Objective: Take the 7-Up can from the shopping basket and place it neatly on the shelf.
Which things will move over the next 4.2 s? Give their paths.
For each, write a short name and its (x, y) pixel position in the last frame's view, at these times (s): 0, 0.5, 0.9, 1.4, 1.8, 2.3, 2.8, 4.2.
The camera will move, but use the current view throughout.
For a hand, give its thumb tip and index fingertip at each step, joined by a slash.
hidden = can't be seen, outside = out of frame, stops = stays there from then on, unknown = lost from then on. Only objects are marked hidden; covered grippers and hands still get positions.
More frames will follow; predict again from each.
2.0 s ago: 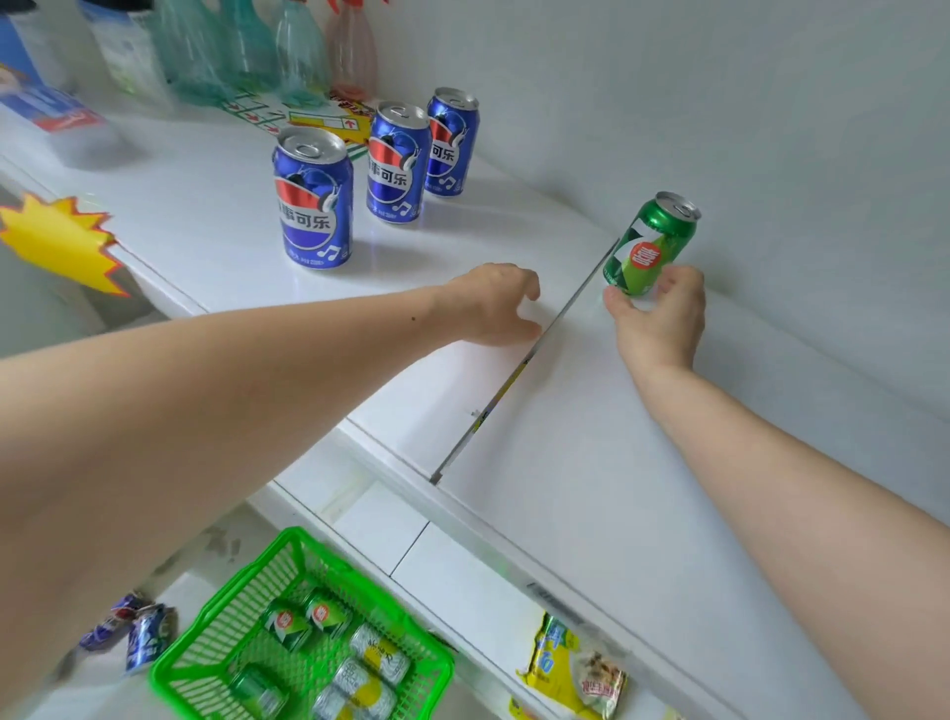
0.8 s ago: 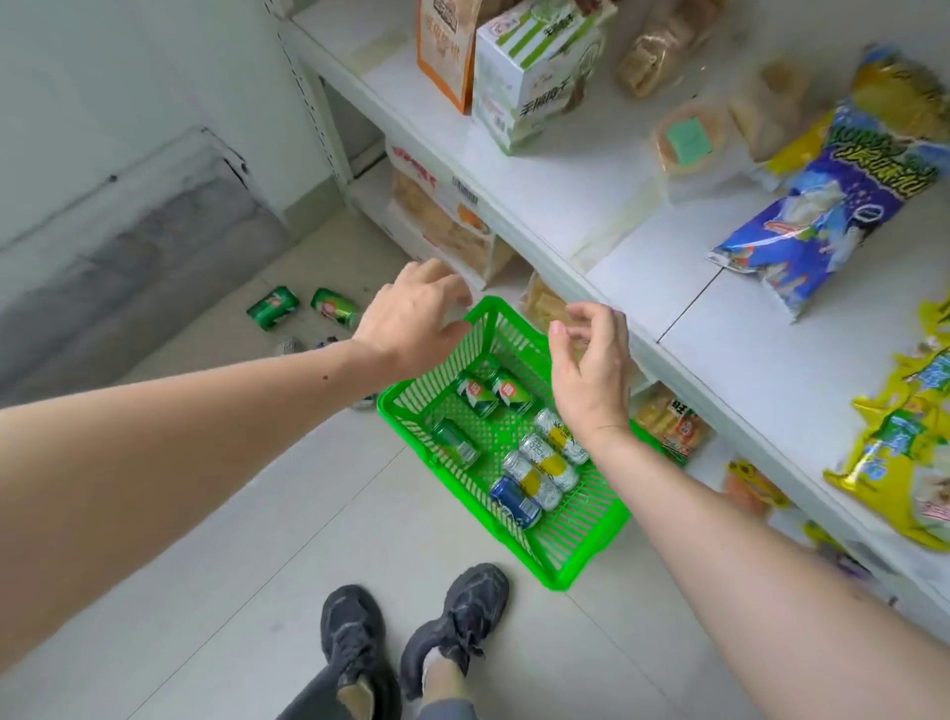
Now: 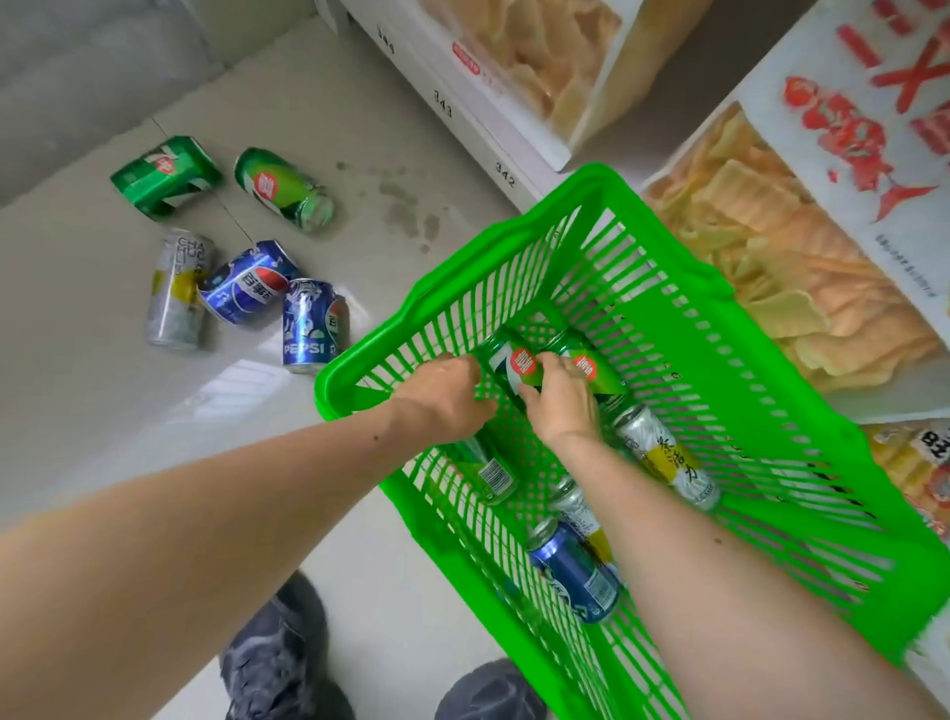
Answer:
green 7-Up can: (514, 365) (495, 376) (528, 381) hidden hidden hidden hidden hidden
right hand: (521, 383)/(540, 359) (485, 404)/(532, 376) (500, 406)/(529, 402) unknown

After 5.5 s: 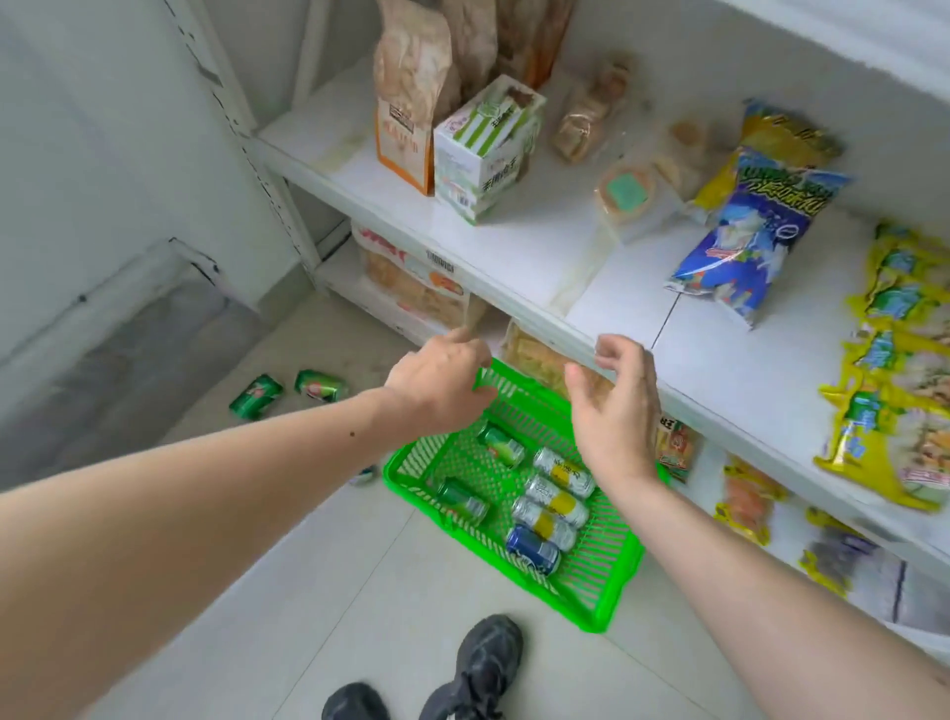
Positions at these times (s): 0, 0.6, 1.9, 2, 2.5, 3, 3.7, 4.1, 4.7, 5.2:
green 7-Up can: (502, 444) (502, 444) (507, 375) (515, 359) (656, 221) hidden outside outside outside outside
left hand: (494, 387)/(485, 363) (466, 451)/(457, 440) (482, 407)/(477, 379) (485, 393)/(483, 364) (575, 271)/(598, 215) unknown
right hand: (571, 369)/(595, 343) (505, 453)/(520, 429) (493, 399)/(504, 387) (498, 384)/(510, 371) (616, 281)/(653, 229) unknown

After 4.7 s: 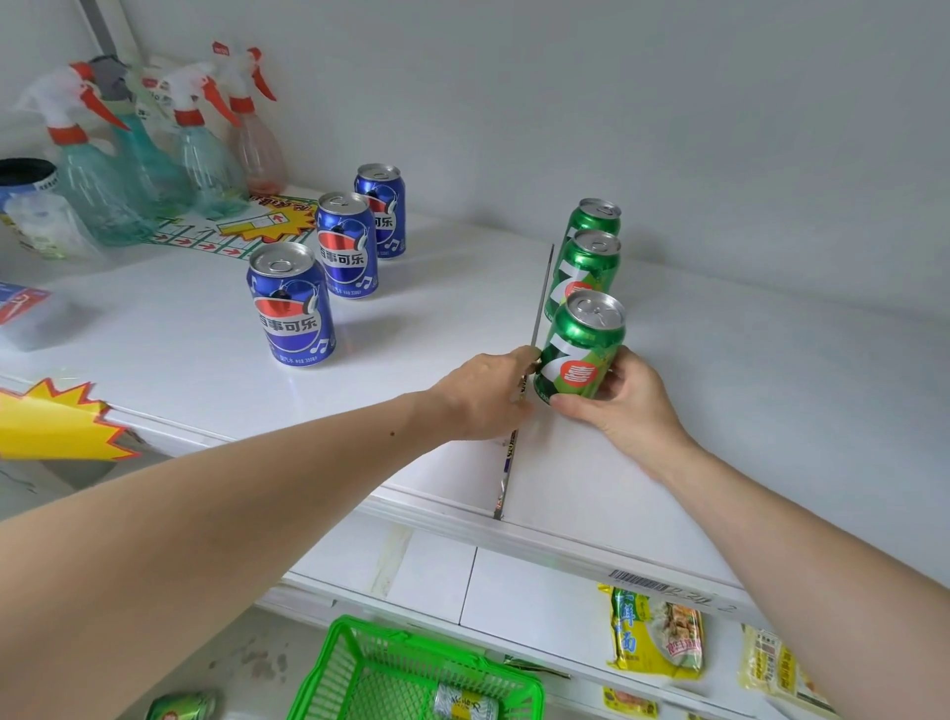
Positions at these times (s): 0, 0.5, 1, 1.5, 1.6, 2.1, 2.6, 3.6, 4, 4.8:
green 7-Up can: outside outside outside outside outside outside outside outside (345, 718) outside
left hand: (524, 403)/(535, 365) (546, 305)/(531, 285) (563, 318)/(569, 300) (524, 341)/(510, 321) (507, 364)/(495, 341) (303, 621)/(317, 569) outside outside (352, 679)/(335, 665) (320, 640)/(295, 567)
right hand: (550, 404)/(572, 360) (658, 292)/(627, 303) (634, 284)/(588, 300) (645, 323)/(616, 348) (651, 347)/(620, 373) (448, 611)/(442, 602) outside/(374, 716) outside outside/(354, 716) outside/(304, 655)

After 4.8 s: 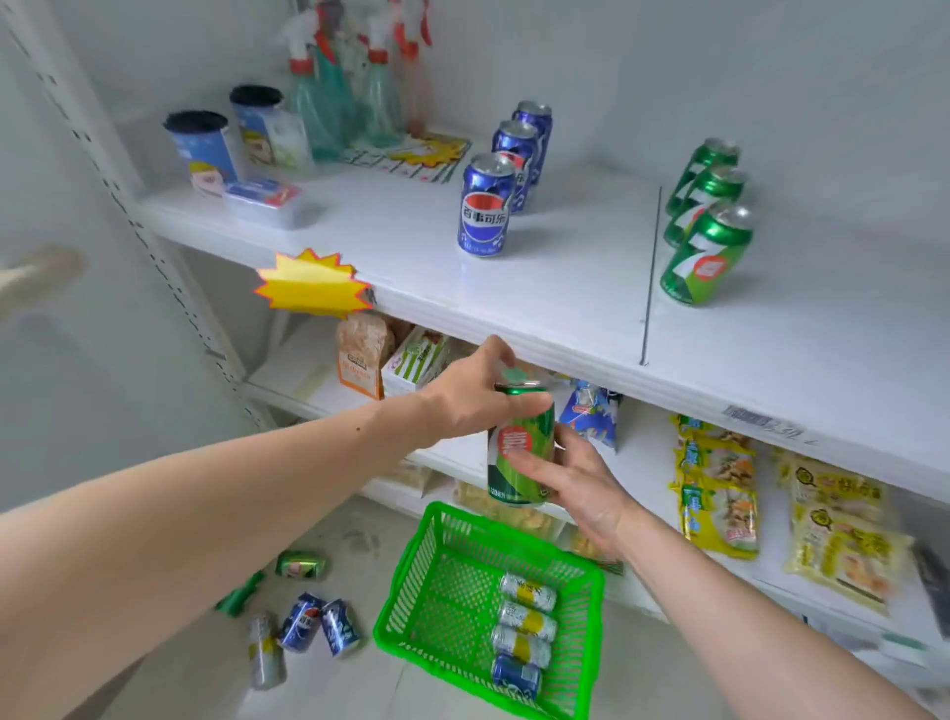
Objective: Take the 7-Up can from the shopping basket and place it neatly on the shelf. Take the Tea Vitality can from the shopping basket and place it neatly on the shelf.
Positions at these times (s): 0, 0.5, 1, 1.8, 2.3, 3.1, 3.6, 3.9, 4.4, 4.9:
green 7-Up can: (521, 441) (726, 366) (937, 265) (815, 195) (766, 195) stops
left hand: (553, 398)/(516, 369) (802, 312)/(719, 252) outside/(882, 178) (762, 165)/(742, 142) (761, 164)/(744, 144) (760, 170)/(738, 149) (782, 156)/(756, 143) (797, 201)/(755, 190) (693, 375)/(670, 356) (543, 536)/(529, 527)
right hand: (504, 455)/(513, 432) (682, 378)/(699, 347) (876, 282)/(884, 254) (790, 215)/(806, 189) (749, 213)/(761, 190) (759, 219)/(762, 196) (800, 228)/(832, 214) (817, 272)/(833, 264) (774, 367)/(785, 354) (598, 524)/(597, 514)

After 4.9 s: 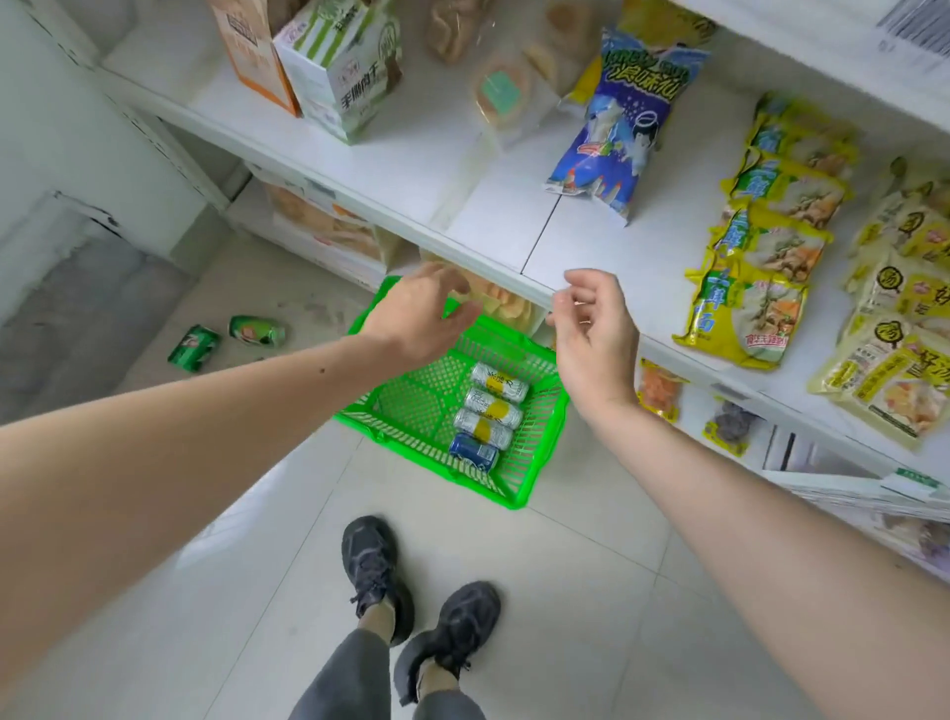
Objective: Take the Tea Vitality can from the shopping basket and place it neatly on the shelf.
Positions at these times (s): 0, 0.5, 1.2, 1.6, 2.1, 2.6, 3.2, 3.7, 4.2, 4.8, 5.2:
blue Pepsi can: (475, 451) (475, 451) (472, 458) (474, 444) (464, 351) (453, 154) hidden outside outside outside outside
left hand: (478, 305)/(466, 294) (439, 382)/(428, 374) (437, 406)/(429, 402) (441, 404)/(433, 397) (448, 358)/(438, 320) (420, 225)/(453, 144) unknown
right hand: (561, 295)/(564, 282) (469, 429)/(472, 420) (464, 454)/(460, 439) (468, 448)/(473, 425) (460, 355)/(480, 311) (459, 156)/(492, 31) unknown

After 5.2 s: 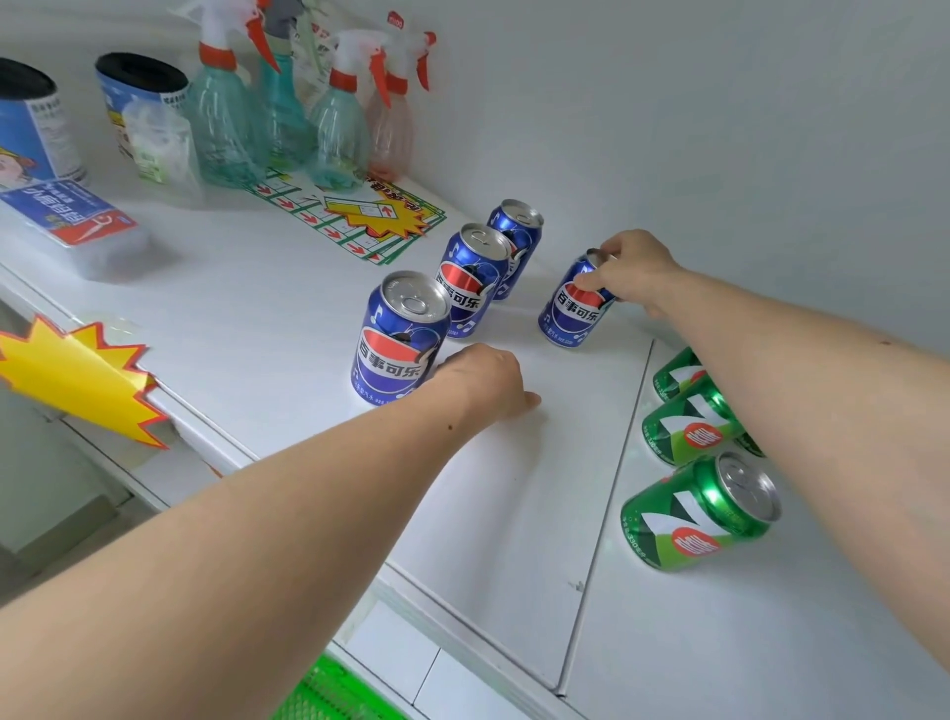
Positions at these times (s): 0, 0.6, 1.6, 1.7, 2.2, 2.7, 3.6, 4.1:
left hand: (532, 388)/(485, 380) (533, 395)/(488, 380) (517, 492)/(495, 440) (483, 536)/(473, 481) outside/(234, 714) outside outside outside
right hand: (584, 279)/(600, 267) (587, 286)/(599, 268) (621, 343)/(643, 332) (577, 385)/(595, 372) (342, 669)/(352, 638) outside outside outside

